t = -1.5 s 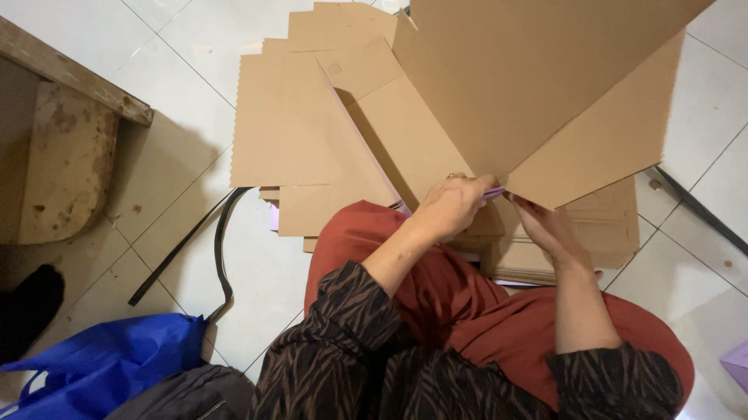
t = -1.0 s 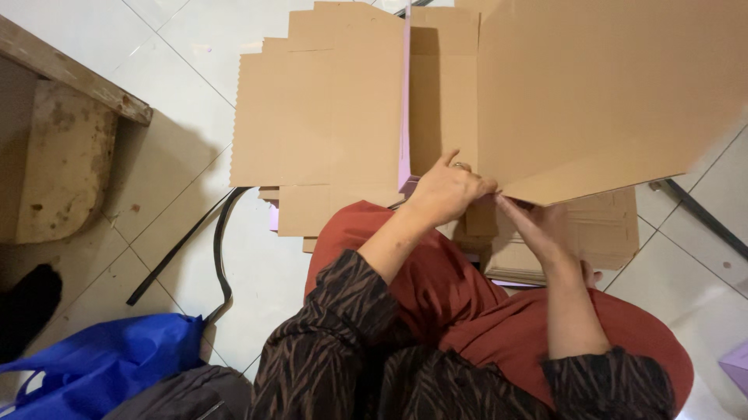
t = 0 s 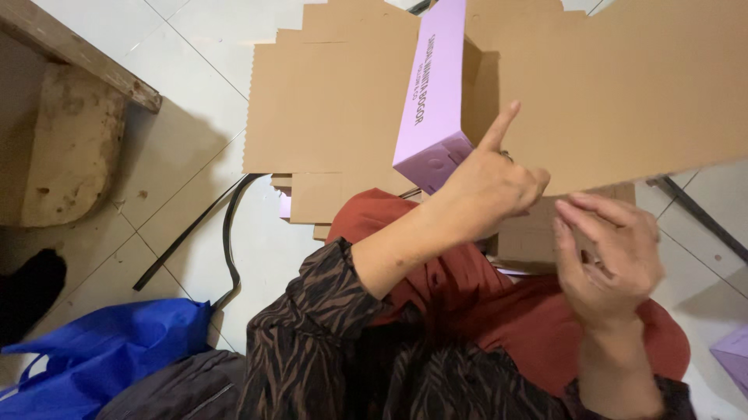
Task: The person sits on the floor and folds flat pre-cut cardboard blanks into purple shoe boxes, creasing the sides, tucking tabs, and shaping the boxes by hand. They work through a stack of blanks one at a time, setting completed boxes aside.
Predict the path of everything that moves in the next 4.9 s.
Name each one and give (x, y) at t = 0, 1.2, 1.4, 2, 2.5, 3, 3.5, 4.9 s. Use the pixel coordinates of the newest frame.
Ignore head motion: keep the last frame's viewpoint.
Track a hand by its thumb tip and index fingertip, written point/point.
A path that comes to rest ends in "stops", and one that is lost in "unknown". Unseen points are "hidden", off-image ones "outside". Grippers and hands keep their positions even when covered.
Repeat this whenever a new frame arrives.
purple and brown cardboard shoe box blank: (555, 93) (578, 165) (574, 159) (571, 140) (558, 133) (562, 131) (581, 126) (498, 87)
left hand: (522, 178)/(518, 184) (504, 219)/(480, 175) (498, 212)/(477, 174) (491, 166)/(472, 148) (476, 165)/(466, 156) (476, 162)/(467, 152) (474, 178)/(487, 154) (497, 200)/(466, 180)
right hand: (557, 216)/(566, 203) (508, 202)/(506, 202) (505, 208)/(500, 202) (498, 166)/(490, 163) (493, 165)/(488, 160) (489, 174)/(489, 168) (490, 163)/(495, 153) (541, 153)/(518, 145)

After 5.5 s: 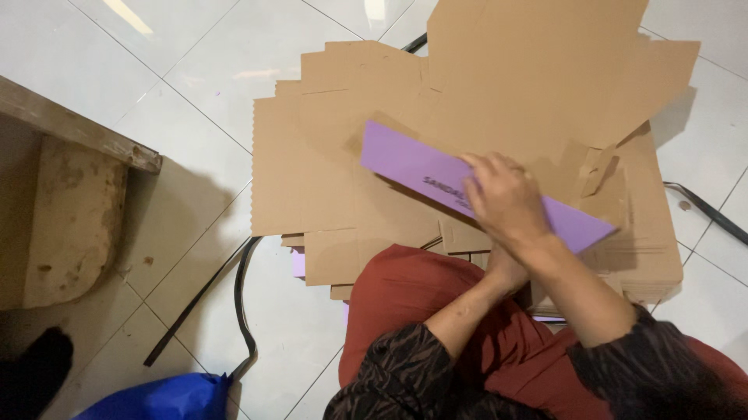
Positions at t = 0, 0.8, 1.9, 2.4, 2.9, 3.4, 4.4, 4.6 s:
purple and brown cardboard shoe box blank: (520, 123) (573, 128) (579, 119) (511, 113) (450, 145) (459, 142) stops
left hand: (535, 239)/(527, 227) (528, 215)/(506, 187) (511, 223)/(534, 201) (529, 226)/(526, 208) (520, 215)/(515, 204) (519, 212)/(512, 204) (522, 218)/(514, 215) (527, 234)/(523, 228)
right hand: (465, 182)/(467, 157) (606, 245)/(604, 247) (531, 259)/(532, 254) (567, 264)/(563, 252) (561, 274)/(557, 246) (583, 228)/(603, 233) (639, 215)/(655, 232) (600, 222)/(614, 229)

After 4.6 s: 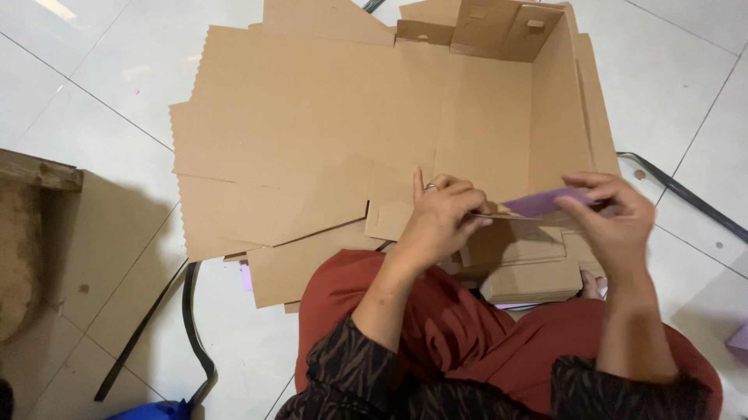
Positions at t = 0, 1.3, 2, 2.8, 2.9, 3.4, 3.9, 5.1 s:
left hand: (488, 221)/(483, 214) (517, 246)/(529, 245) (488, 223)/(508, 217) (487, 200)/(495, 197) (494, 206)/(497, 199) (510, 204)/(502, 208) (521, 204)/(515, 206) (532, 212)/(511, 217)
right hand: (564, 198)/(578, 204) (543, 204)/(567, 158) (555, 193)/(546, 173) (502, 218)/(498, 211) (498, 215)/(495, 210) (494, 222)/(495, 216) (509, 216)/(511, 214) (520, 227)/(512, 223)

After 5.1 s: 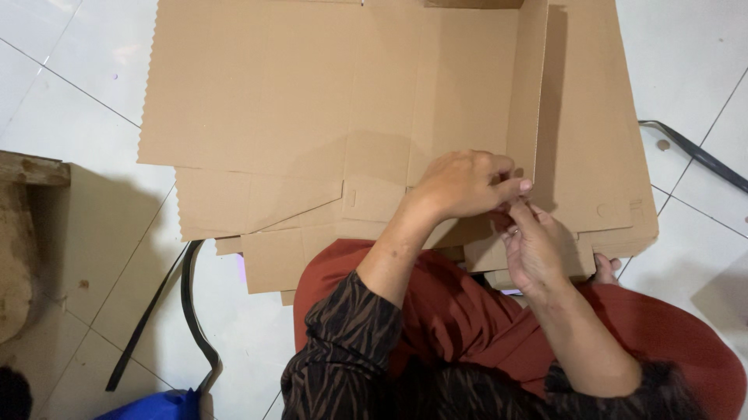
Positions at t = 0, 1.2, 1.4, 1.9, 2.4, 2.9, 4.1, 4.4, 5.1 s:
purple and brown cardboard shoe box blank: (380, 96) (380, 96) (380, 96) (377, 95) (380, 94) (384, 97) (507, 89) (503, 81) (501, 80)
left hand: (528, 181)/(504, 189) (510, 179)/(503, 181) (511, 180)/(506, 181) (501, 191)/(504, 194) (510, 194)/(510, 193) (508, 214)/(517, 198) (532, 238)/(547, 241) (519, 229)/(533, 227) (514, 226)/(516, 224)
right hand: (516, 199)/(508, 195) (510, 212)/(508, 203) (508, 211)/(504, 203) (506, 223)/(503, 218) (510, 224)/(506, 215) (509, 224)/(503, 219) (555, 241)/(559, 245) (533, 243)/(536, 237) (529, 238)/(533, 233)

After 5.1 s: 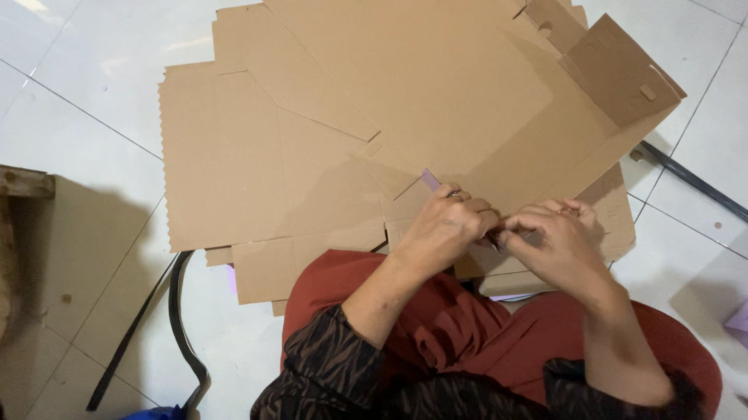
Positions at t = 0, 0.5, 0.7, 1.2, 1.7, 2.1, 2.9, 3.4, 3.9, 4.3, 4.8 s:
purple and brown cardboard shoe box blank: (470, 96) (470, 97) (473, 94) (493, 77) (469, 89) (570, 148) (559, 163) (540, 160) (548, 158) (548, 161) (560, 182)
left hand: (484, 227)/(486, 225) (484, 226)/(484, 227) (485, 213)/(504, 195) (442, 144)/(427, 130) (403, 143)/(413, 146) (390, 164)/(399, 165) (276, 226)/(353, 100) (366, 150)/(377, 96) (432, 146)/(437, 125) (436, 146)/(438, 131) (432, 176)/(384, 89)
right hand: (499, 238)/(503, 235) (493, 249)/(501, 241) (499, 235)/(503, 235) (556, 214)/(563, 229) (596, 288)/(599, 230) outside outside/(746, 143) (713, 168)/(716, 130) (693, 168)/(712, 126) (688, 163)/(713, 120) (742, 177)/outside

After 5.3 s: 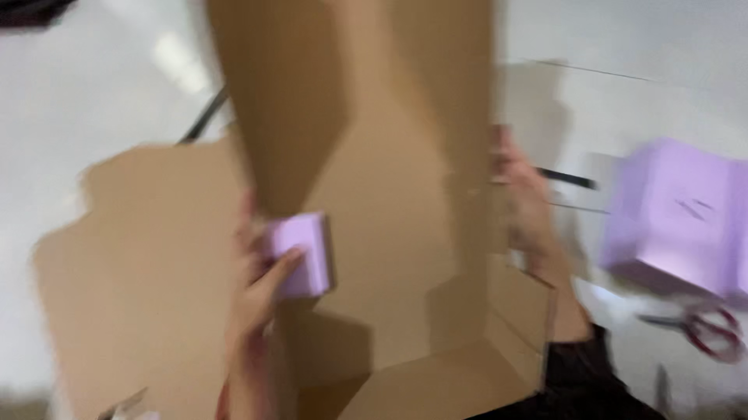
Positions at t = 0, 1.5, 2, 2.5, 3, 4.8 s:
purple and brown cardboard shoe box blank: (386, 216) (438, 207) (450, 197) (496, 225) outside (502, 320)
left hand: (297, 261)/(250, 208) (309, 214)/(296, 189) (316, 233)/(295, 191) (193, 310)/(30, 97) unknown
right hand: (523, 162)/(502, 139) (525, 163)/(529, 151) (608, 103)/(605, 74) (672, 116)/(671, 79) outside outside

